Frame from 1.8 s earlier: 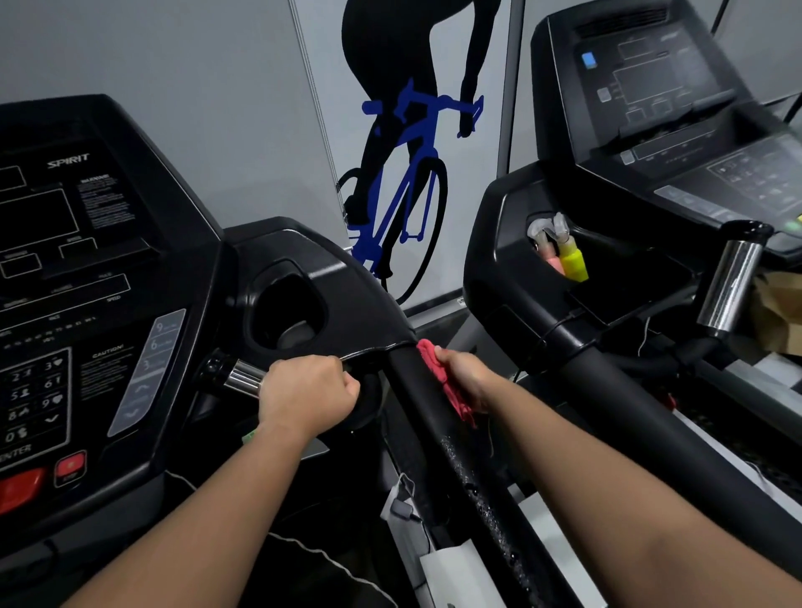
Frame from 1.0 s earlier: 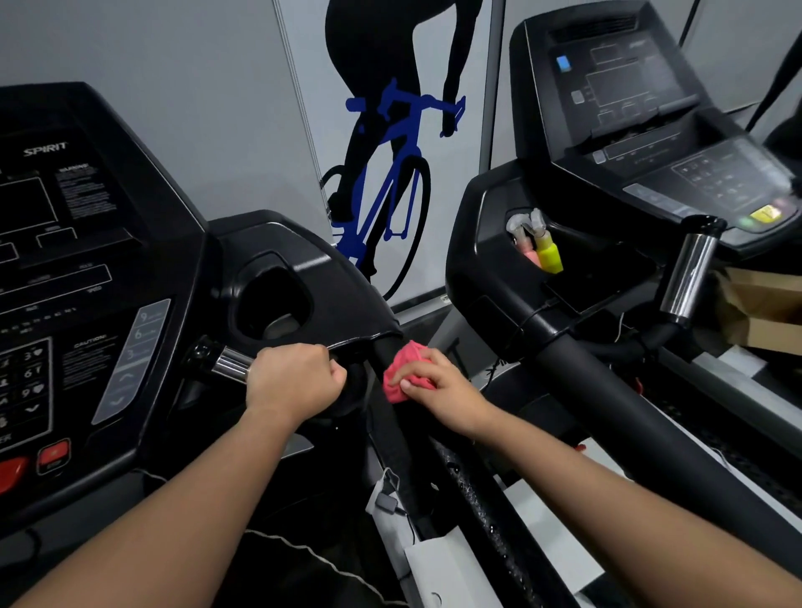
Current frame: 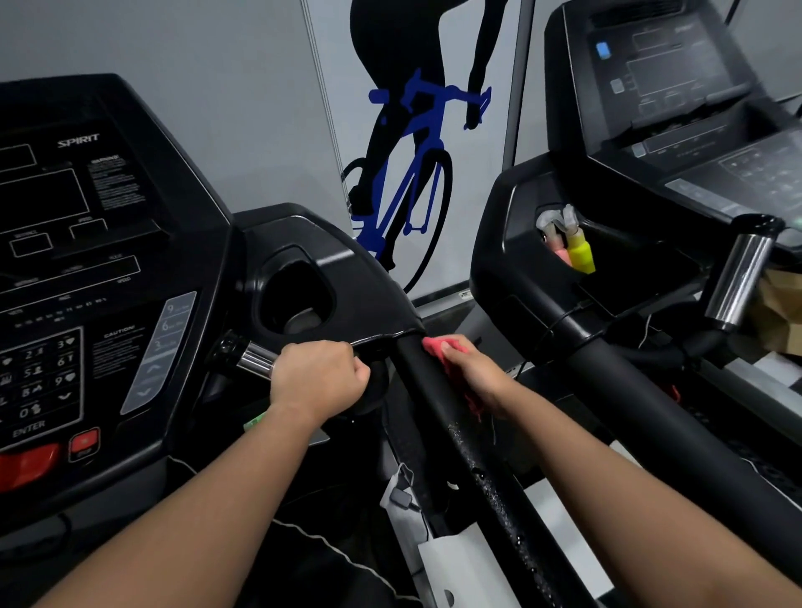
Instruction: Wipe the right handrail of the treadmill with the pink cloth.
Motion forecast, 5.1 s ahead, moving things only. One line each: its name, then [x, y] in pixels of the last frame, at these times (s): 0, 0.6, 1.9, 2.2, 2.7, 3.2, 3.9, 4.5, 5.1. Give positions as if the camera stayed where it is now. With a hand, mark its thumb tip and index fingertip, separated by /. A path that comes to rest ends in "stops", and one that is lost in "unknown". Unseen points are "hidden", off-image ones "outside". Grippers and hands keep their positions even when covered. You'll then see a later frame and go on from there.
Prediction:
pink cloth: [445, 357] [434, 388] [453, 403] [429, 363] [445, 398] [465, 393] [434, 378] [441, 387] [411, 410]
right hand: [442, 353]/[429, 353] [425, 434]/[415, 433] [449, 423]/[441, 425] [423, 367]/[408, 355] [434, 411]/[426, 410] [457, 380]/[439, 387] [429, 396]/[409, 384] [413, 412]/[398, 395] [422, 433]/[398, 435]

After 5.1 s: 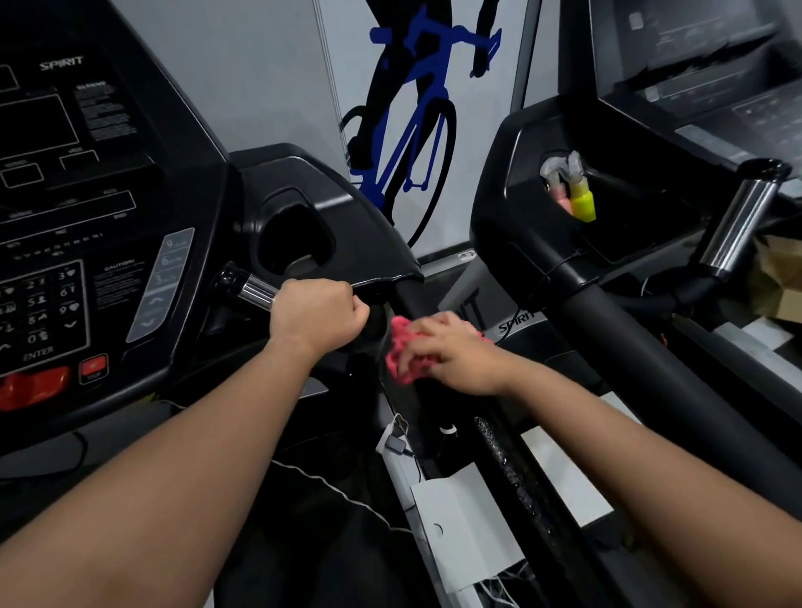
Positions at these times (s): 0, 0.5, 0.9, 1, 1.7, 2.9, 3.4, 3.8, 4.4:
pink cloth: [407, 347] [446, 333] [420, 329] [421, 317] [423, 339] [463, 339] [461, 341] [442, 370] [452, 373]
right hand: [418, 369]/[395, 371] [446, 339]/[436, 325] [408, 341]/[399, 319] [414, 317]/[408, 299] [415, 343]/[409, 321] [457, 332]/[439, 355] [456, 335]/[440, 327] [436, 398]/[413, 374] [443, 389]/[425, 366]

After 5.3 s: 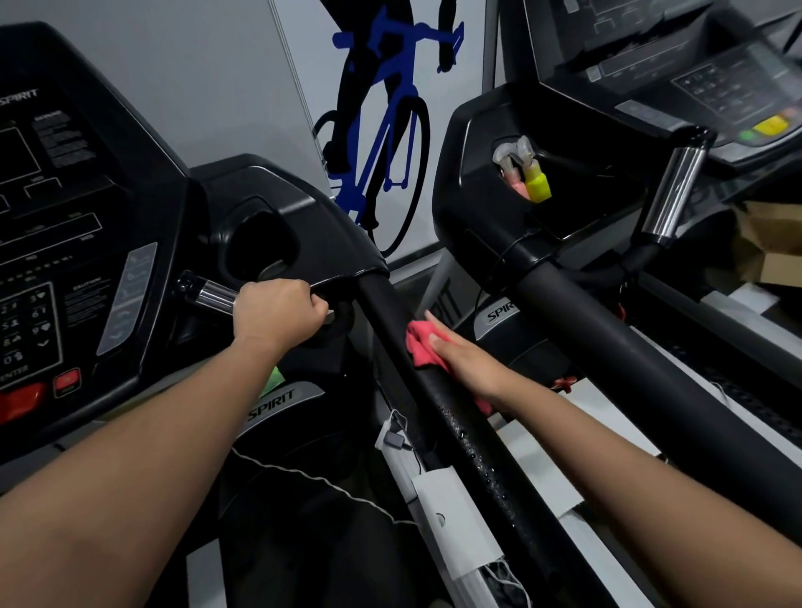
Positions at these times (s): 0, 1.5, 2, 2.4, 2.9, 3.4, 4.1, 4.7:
pink cloth: [427, 345] [410, 317] [416, 372] [405, 344] [434, 359] [437, 362] [425, 333] [417, 365]
right hand: [420, 338]/[421, 313] [398, 310]/[392, 295] [412, 408]/[377, 393] [383, 353]/[381, 329] [423, 348]/[418, 330] [430, 354]/[422, 338] [423, 301]/[408, 309] [384, 422]/[382, 389]

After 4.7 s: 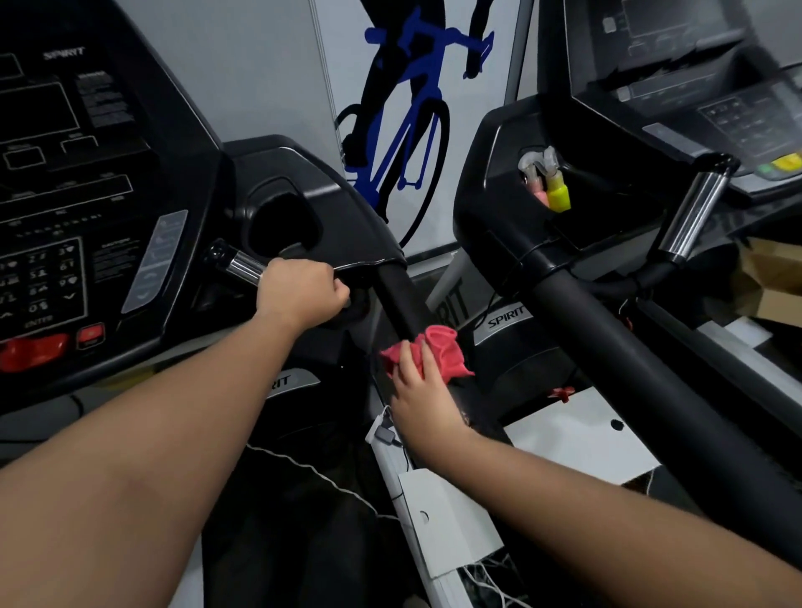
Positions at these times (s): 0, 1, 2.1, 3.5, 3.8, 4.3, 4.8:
pink cloth: [429, 356] [436, 359] [435, 354] [457, 399] [482, 391] [470, 369] [428, 358]
left hand: [336, 273]/[316, 291] [335, 275]/[313, 294] [345, 289]/[319, 303] [355, 307]/[316, 317] stops
right hand: [392, 407]/[391, 376] [414, 367]/[406, 345] [409, 373]/[395, 351] [443, 413]/[427, 375] [471, 378]/[453, 378] [466, 357]/[449, 348] [411, 365]/[435, 317]

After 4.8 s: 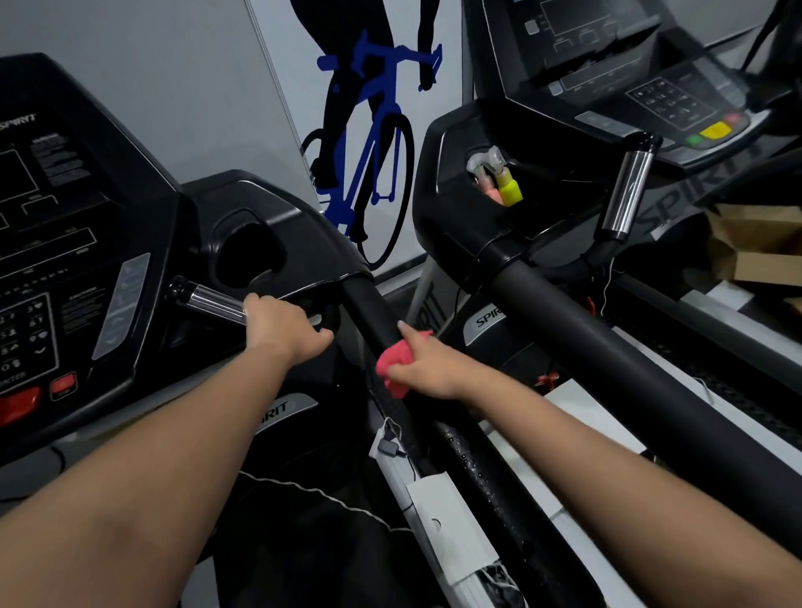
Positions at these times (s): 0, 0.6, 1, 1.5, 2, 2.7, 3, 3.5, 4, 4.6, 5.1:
pink cloth: [399, 362] [435, 392] [419, 386] [424, 376] [426, 393] [449, 396] [423, 398] [449, 378] [430, 365] [436, 400] [439, 410]
right hand: [381, 372]/[402, 323] [393, 443]/[384, 387] [413, 397]/[410, 348] [398, 411]/[378, 359] [409, 415]/[380, 380] [442, 394]/[428, 391] [405, 431]/[403, 348] [433, 356]/[410, 391] [431, 359]/[424, 356] [413, 428]/[406, 386] [431, 425]/[424, 390]

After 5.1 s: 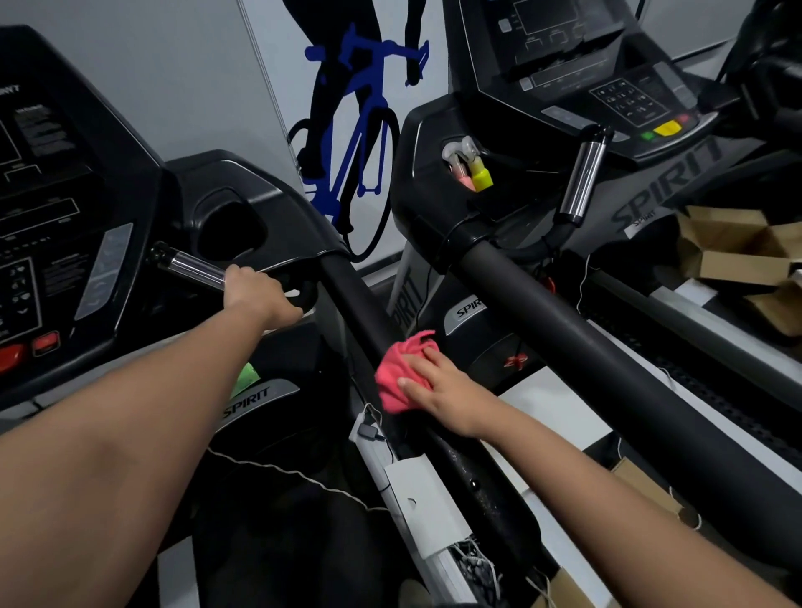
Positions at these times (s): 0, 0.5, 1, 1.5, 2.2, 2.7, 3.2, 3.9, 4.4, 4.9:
pink cloth: [403, 372] [423, 385] [430, 387] [421, 411] [454, 401] [427, 420] [426, 431] [432, 420] [422, 420] [419, 412]
left hand: [299, 302]/[268, 304] [298, 304]/[267, 305] [298, 305]/[267, 303] [297, 306]/[267, 306] [300, 304]/[267, 304] [299, 307]/[268, 303] [294, 311]/[268, 297] [303, 301]/[269, 300] [409, 360]/[412, 338] [407, 351]/[415, 341]
right hand: [395, 384]/[391, 356] [418, 395]/[413, 370] [421, 401]/[417, 376] [422, 447]/[408, 424] [443, 381]/[421, 405] [412, 457]/[403, 435] [419, 482]/[409, 462] [420, 458]/[408, 419] [420, 466]/[402, 436] [410, 452]/[401, 421]

